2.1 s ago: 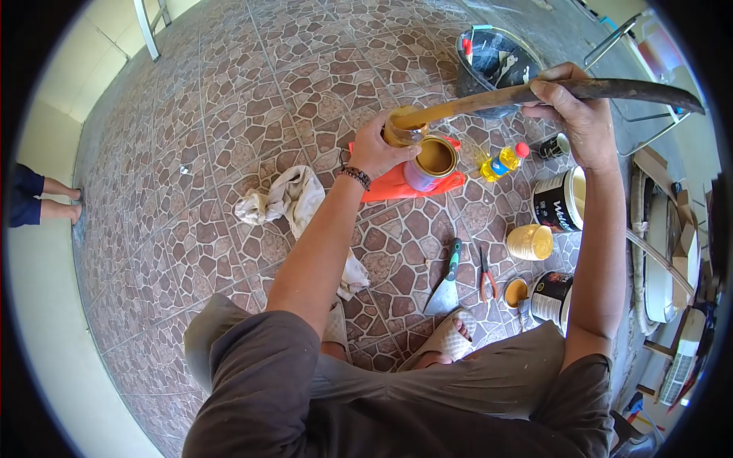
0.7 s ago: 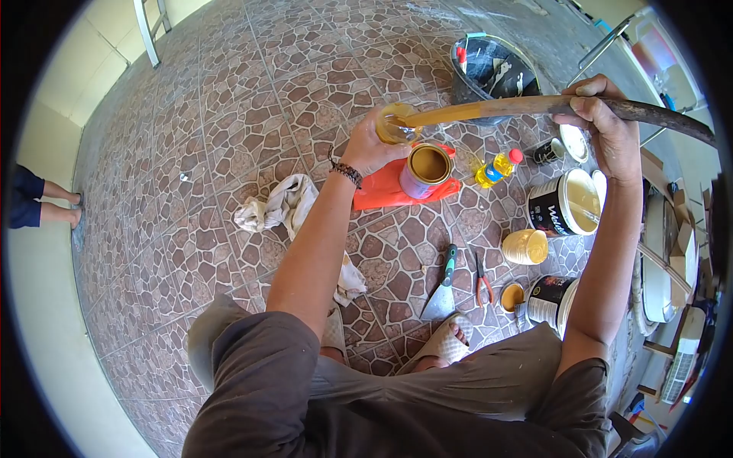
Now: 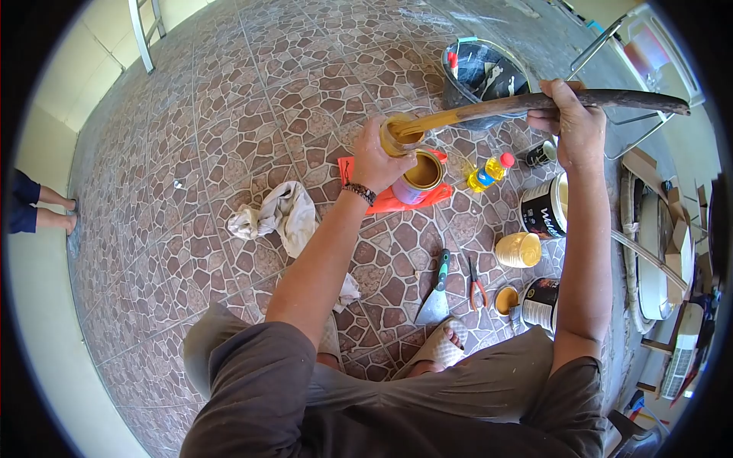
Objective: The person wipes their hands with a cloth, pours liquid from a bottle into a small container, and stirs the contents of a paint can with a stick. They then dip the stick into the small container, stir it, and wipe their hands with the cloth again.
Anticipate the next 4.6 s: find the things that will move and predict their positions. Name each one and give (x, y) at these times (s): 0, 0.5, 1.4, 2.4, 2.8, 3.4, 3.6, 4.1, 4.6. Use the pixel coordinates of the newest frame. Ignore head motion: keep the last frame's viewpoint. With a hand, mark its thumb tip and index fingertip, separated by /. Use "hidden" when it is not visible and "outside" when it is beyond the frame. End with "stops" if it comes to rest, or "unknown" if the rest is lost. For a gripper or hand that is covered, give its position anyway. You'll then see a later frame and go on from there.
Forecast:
paint-tipped wooden stick: (529, 102) (542, 104) (547, 111) (556, 125) (556, 122) (548, 116) (547, 112) (542, 106) (540, 94)
left hand: (414, 156)/(394, 121) (407, 152)/(388, 123) (411, 160)/(401, 121) stops
right hand: (552, 80)/(544, 85) (573, 83)/(565, 86) (566, 120)/(564, 96) (605, 146)/(610, 125) (606, 139)/(611, 120) (591, 123)/(592, 109) (596, 112)/(596, 105) (580, 94)/(572, 93) (592, 94)/(581, 92)

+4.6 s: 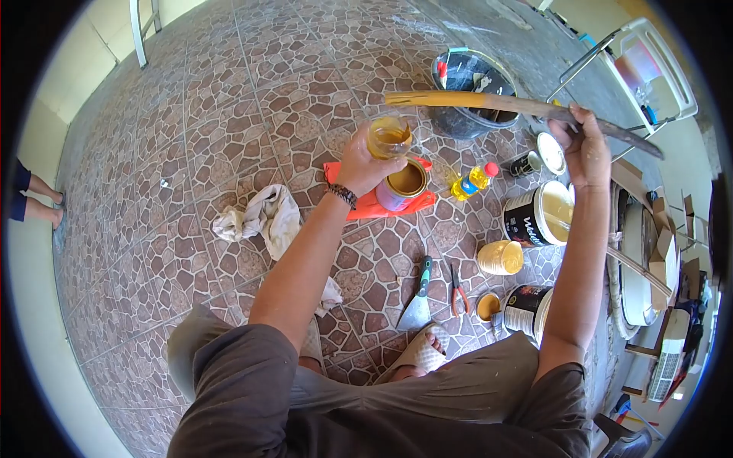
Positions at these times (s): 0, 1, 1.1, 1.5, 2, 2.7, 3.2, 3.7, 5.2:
paint-tipped wooden stick: (527, 106) (489, 114) (492, 113) (503, 116) (529, 151) (535, 144) (538, 138) (542, 130) (537, 133)
small clear plastic cup: (389, 137) (414, 113) (407, 111) (397, 110) (418, 144) (417, 151) (409, 148) (402, 148) (397, 144)
left hand: (405, 161)/(391, 128) (438, 134)/(421, 102) (433, 133)/(416, 102) (420, 128)/(404, 100) (428, 162)/(408, 129) (424, 170)/(405, 134) (419, 168)/(398, 135) (413, 166)/(389, 133) (409, 165)/(390, 131)
right hand: (578, 108)/(567, 105) (530, 121)/(522, 119) (535, 121)/(526, 120) (548, 123)/(539, 122) (572, 152)/(565, 149) (575, 142)/(575, 136) (573, 131)/(570, 128) (584, 118)/(574, 117) (579, 130)/(581, 125)

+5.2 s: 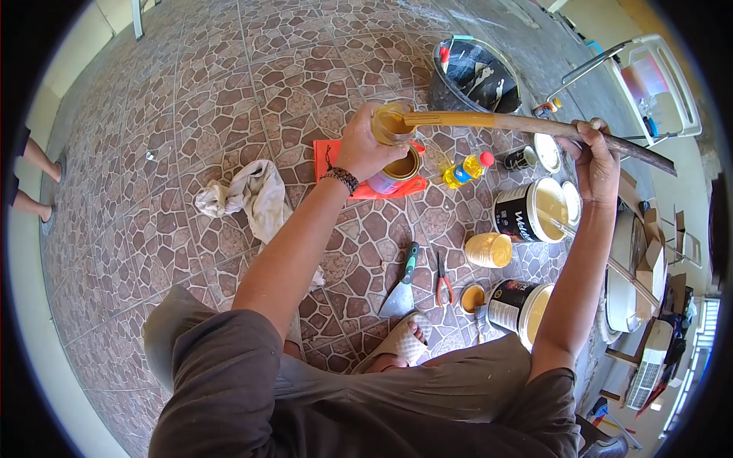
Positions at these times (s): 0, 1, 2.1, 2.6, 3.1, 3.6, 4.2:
paint-tipped wooden stick: (541, 126) (555, 142) (517, 137) (505, 140) (497, 133) (489, 137) (488, 134)
small clear plastic cup: (393, 124) (394, 123) (344, 137) (343, 152) (334, 149) (356, 154) (355, 153)
left hand: (404, 146)/(386, 109) (406, 152)/(396, 112) (369, 152)/(346, 122) (361, 168)/(340, 145) (348, 165)/(330, 142) (366, 167)/(354, 144) (365, 168)/(346, 136)
right hand: (585, 128)/(587, 124) (591, 169)/(607, 158) (513, 144)/(523, 133) (513, 142)/(523, 131) (518, 133)/(526, 124) (513, 140)/(522, 130) (509, 136)/(517, 127)

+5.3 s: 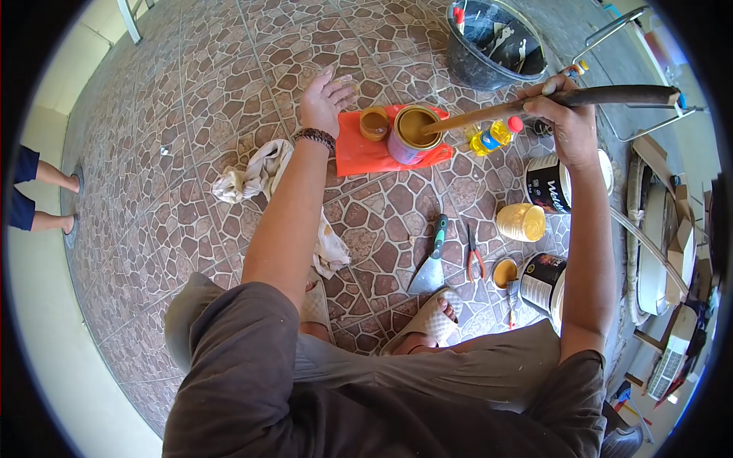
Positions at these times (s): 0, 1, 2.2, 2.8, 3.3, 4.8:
paint-tipped wooden stick: (529, 104) (547, 133) (496, 322) (492, 314) (494, 297) (505, 278)
stained white cloth: (266, 172) (266, 172) (266, 172) (266, 172) (266, 172) (281, 197)
left hand: (326, 72)/(332, 69) (326, 65)/(339, 67) (355, 58)/(369, 63) (454, 94)/(445, 70) (482, 165)/(509, 128) (220, 142)/(214, 114)
right hand: (534, 107)/(543, 92) (588, 142)/(581, 139) (505, 344)/(498, 340) (501, 334)/(492, 331) (498, 328)/(485, 324) (317, 237)/(329, 225)

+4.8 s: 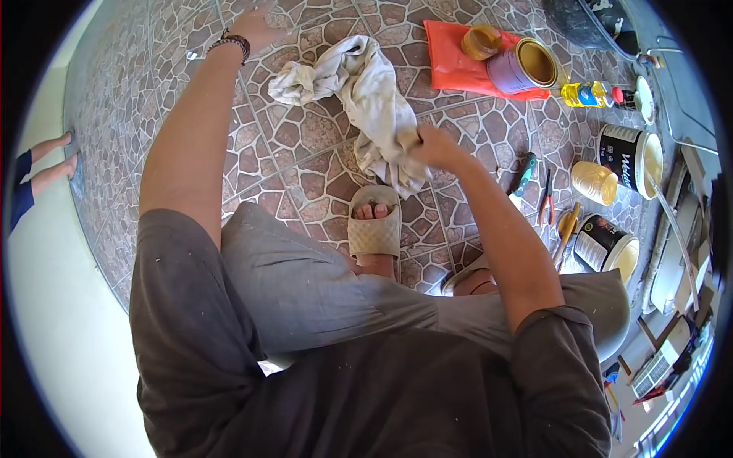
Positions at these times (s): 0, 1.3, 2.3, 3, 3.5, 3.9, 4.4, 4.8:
stained white cloth: (369, 101) (305, 116) (369, 87) (380, 47) (389, 68) (383, 66) (436, 4) (351, 71)
left hand: (280, 33)/(272, 3) (271, 17)/outside (433, 13)/outside outside outside unknown
right hand: (406, 153)/(416, 141) (333, 117)/(346, 110) outside (445, 0)/(440, 15) outside outside outside outside

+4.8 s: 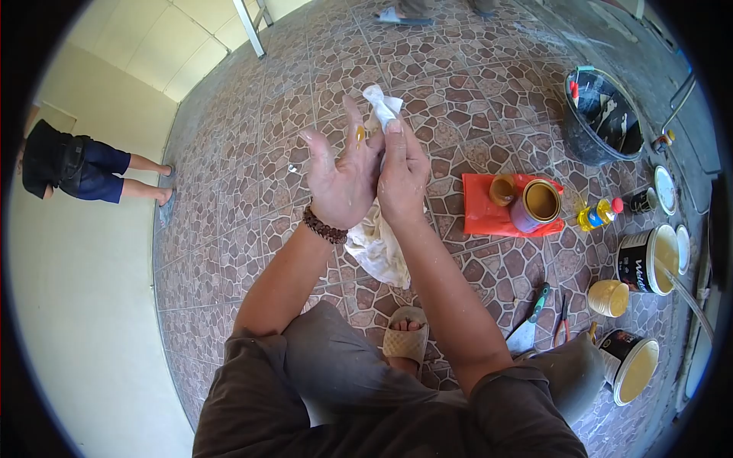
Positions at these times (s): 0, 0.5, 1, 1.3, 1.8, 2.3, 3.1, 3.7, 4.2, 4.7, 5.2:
stained white cloth: (373, 235) (410, 185) (408, 214) (394, 225) (419, 219) (441, 247) (425, 255) (447, 263) (466, 282) (466, 280) (454, 245)
left hand: (292, 130)/(364, 98) (269, 135)/(339, 87) (307, 138)/(387, 102) (284, 127)/(367, 83) (311, 129)/(396, 80) (438, 86)/(469, 107) (538, 42)/outside unknown
right hand: (399, 124)/(387, 112) (473, 128)/(446, 108) (449, 103)/(431, 111) (419, 131)/(408, 132) (493, 111)/(464, 122) (466, 121)/(453, 143) (462, 167)/(444, 179) (440, 191)/(419, 204) (432, 196)/(417, 214) (428, 198)/(413, 216) (505, 173)/(482, 168)

